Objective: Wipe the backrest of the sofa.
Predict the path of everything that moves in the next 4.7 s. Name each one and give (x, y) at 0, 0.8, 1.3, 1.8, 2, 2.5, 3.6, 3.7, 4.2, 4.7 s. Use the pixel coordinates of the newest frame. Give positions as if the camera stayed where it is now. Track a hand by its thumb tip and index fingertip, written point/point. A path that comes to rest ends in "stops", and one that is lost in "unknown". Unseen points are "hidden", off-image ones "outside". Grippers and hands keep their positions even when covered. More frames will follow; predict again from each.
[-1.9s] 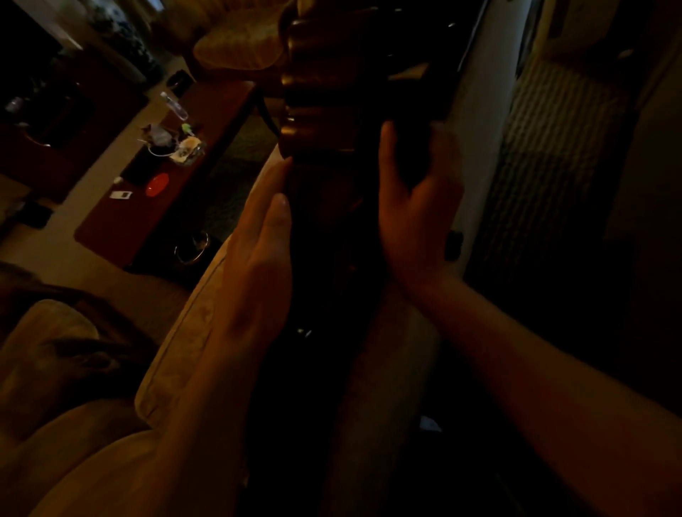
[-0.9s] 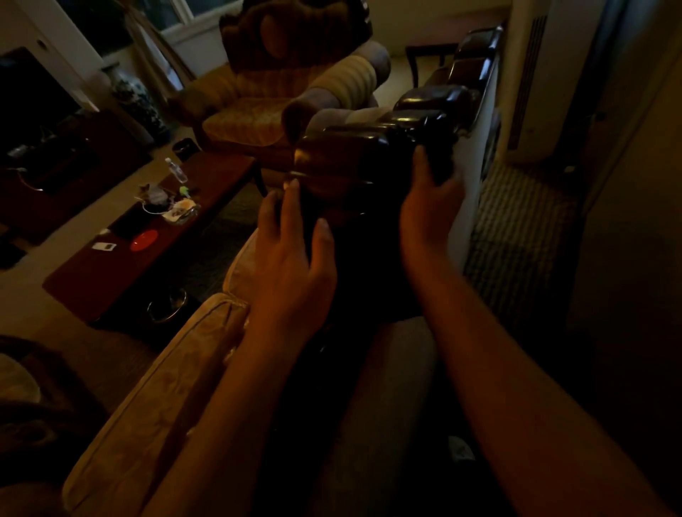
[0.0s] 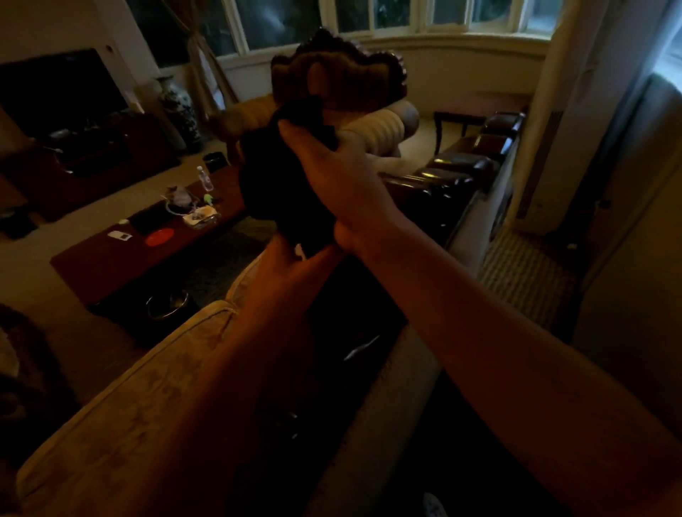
black cleaning cloth: (286, 176) (154, 490) outside outside outside outside outside outside outside (139, 516)
left hand: (343, 239)/(331, 212) (127, 491)/(115, 454) outside outside outside outside outside outside outside outside
right hand: (286, 131)/(279, 151) (71, 482)/(89, 462) outside outside/(125, 502) outside/(113, 508) outside/(122, 511) outside outside/(107, 490) outside outside

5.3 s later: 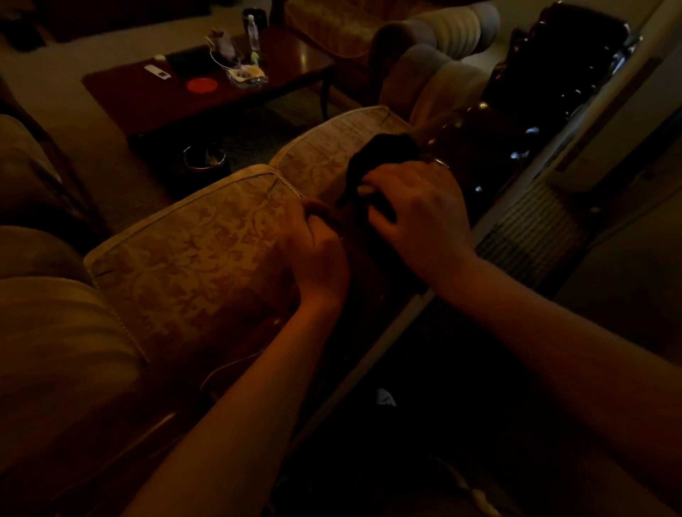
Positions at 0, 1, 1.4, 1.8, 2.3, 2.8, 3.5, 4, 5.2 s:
black cleaning cloth: (382, 171) (503, 220) (443, 218) (477, 168) (383, 234) (347, 249) (309, 253) (301, 250) (316, 241)
left hand: (315, 221)/(326, 206) (360, 203)/(361, 176) (348, 203)/(353, 180) (329, 202)/(340, 187) (276, 211)/(286, 202) (195, 258)/(210, 247) (213, 305)/(225, 320) (213, 304)/(225, 319) (219, 305)/(235, 323)
right hand: (370, 199)/(371, 170) (459, 219)/(473, 189) (406, 253)/(388, 224) (411, 126)/(397, 133) (346, 178)/(353, 180) (323, 206)/(301, 207) (286, 236)/(314, 244) (290, 238)/(317, 239) (310, 218)/(307, 213)

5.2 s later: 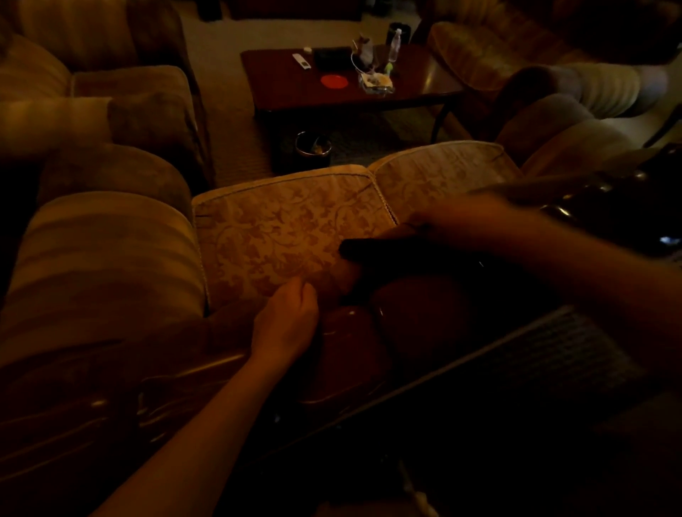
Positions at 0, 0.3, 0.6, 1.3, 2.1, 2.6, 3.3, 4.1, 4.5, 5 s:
black cleaning cloth: (410, 254) (405, 262) (373, 299) (440, 285) (580, 298) (582, 333) (479, 361) (556, 277) (324, 302) (255, 314)
left hand: (307, 278)/(314, 300) (312, 283)/(316, 299) (312, 281)/(319, 289) (382, 294)/(397, 253) (388, 297)/(402, 267) (389, 297)/(403, 266) (390, 297)/(403, 267) (377, 289)/(397, 268) (289, 276)/(295, 274) (208, 293)/(213, 301)
right hand: (415, 230)/(411, 225) (381, 263)/(400, 255) (381, 358)/(391, 316) (433, 305)/(484, 295) (565, 303)/(580, 314) (561, 296)/(593, 312) (461, 351)/(464, 357) (525, 264)/(550, 268) (329, 309)/(352, 275) (272, 311)/(285, 287)

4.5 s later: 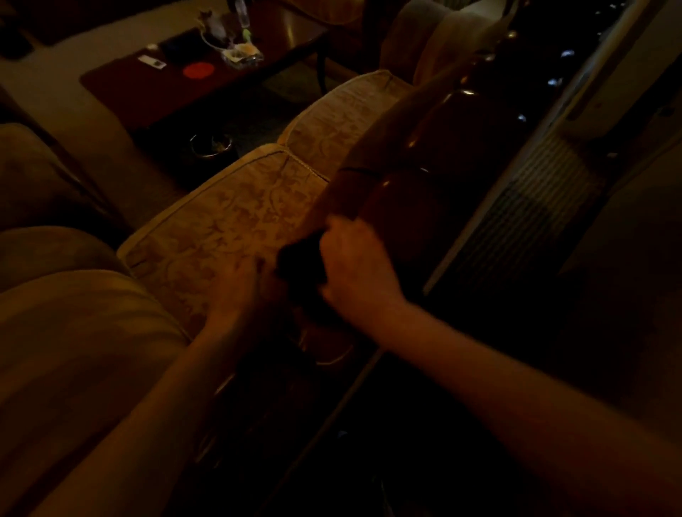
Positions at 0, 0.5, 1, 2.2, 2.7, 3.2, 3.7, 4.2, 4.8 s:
black cleaning cloth: (307, 272) (248, 316) (268, 306) (290, 291) (278, 336) (281, 276) (283, 286) (328, 302) (312, 350)
left hand: (262, 266)/(267, 263) (193, 320)/(201, 326) (204, 326)/(218, 332) (242, 306)/(233, 287) (233, 316)/(222, 300) (231, 315)/(221, 302) (231, 327)/(224, 307) (267, 332)/(269, 302) (267, 329)/(263, 327)
right hand: (315, 275)/(319, 235) (264, 305)/(263, 279) (278, 298)/(274, 280) (312, 303)/(298, 280) (287, 346)/(272, 322) (303, 260)/(283, 232) (284, 278)/(303, 266) (351, 305)/(357, 285) (324, 360)/(341, 334)

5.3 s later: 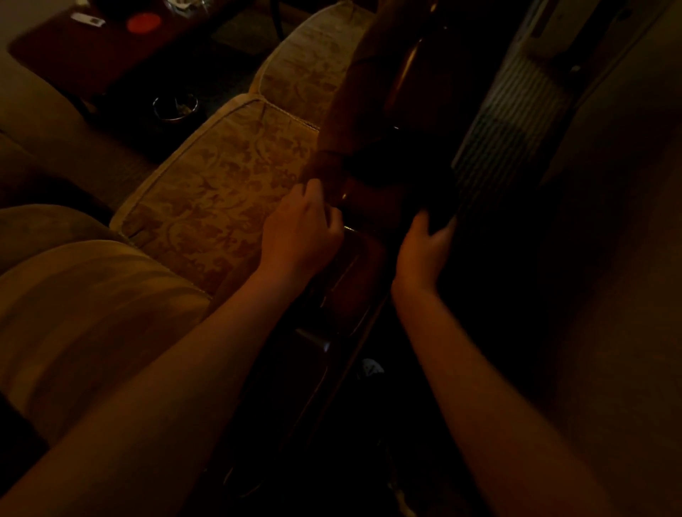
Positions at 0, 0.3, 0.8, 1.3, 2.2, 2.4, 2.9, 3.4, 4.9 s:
black cleaning cloth: (416, 187) (383, 200) (281, 234) (272, 251) (271, 256) (248, 269) (239, 292) (253, 266) (184, 342)
left hand: (331, 199)/(322, 190) (326, 199)/(321, 189) (236, 281)/(241, 278) (208, 302)/(198, 295) (198, 312)/(200, 305) (202, 309)/(206, 308) (204, 309)/(214, 310) (180, 325)/(193, 321) (136, 417)/(153, 422)
right hand: (424, 197)/(446, 202) (392, 216)/(418, 201) (309, 225)/(305, 199) (278, 222)/(295, 214) (271, 238)/(265, 225) (244, 278)/(260, 269) (273, 283)/(250, 261) (270, 260)/(267, 251) (197, 322)/(208, 307)

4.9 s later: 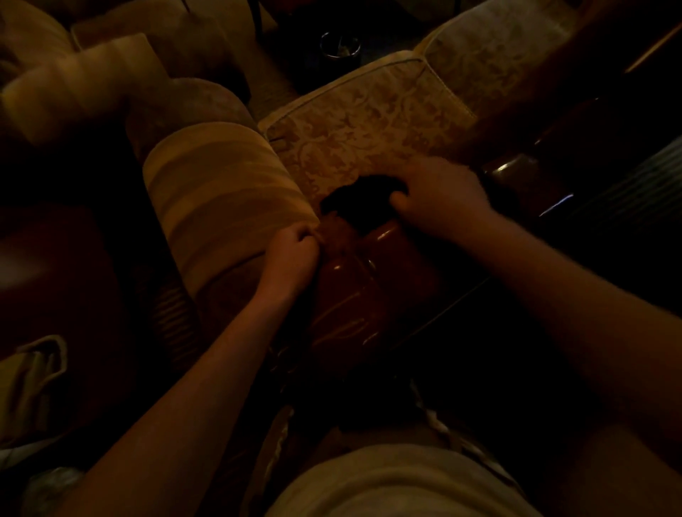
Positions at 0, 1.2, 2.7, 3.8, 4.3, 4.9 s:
black cleaning cloth: (368, 200) (440, 257) (487, 246) (449, 207) (416, 187) (371, 240)
left hand: (314, 239)/(331, 245) (433, 238)/(431, 193) (441, 195)/(433, 180) (355, 187)/(364, 195) (305, 208)/(316, 219) (356, 227)/(362, 237)
right hand: (392, 185)/(395, 182) (444, 267)/(503, 273) (450, 233)/(474, 237) (334, 211)/(349, 207) (415, 175)/(428, 162) (356, 251)/(378, 224)

